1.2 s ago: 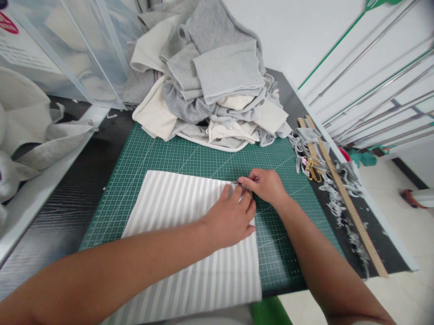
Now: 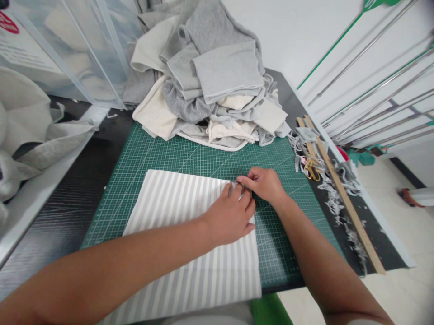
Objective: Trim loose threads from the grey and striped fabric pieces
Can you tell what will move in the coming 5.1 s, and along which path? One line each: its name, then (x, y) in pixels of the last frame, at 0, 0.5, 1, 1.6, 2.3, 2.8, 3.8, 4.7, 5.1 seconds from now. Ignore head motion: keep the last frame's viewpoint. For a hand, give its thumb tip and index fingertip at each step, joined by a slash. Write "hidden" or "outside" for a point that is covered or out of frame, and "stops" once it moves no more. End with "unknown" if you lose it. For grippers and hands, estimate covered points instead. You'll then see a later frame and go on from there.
left hand: (257, 226)/(254, 199) (256, 226)/(254, 199) (256, 226)/(254, 199) (256, 226)/(254, 199) (257, 226)/(254, 199) (257, 226)/(254, 199) (254, 227)/(254, 200) (239, 229)/(246, 204) (239, 228)/(246, 204)
right hand: (238, 177)/(250, 183) (238, 177)/(250, 184) (236, 176)/(249, 182) (235, 177)/(248, 182) (234, 177)/(245, 182) (233, 177)/(244, 181) (230, 176)/(242, 181) stops

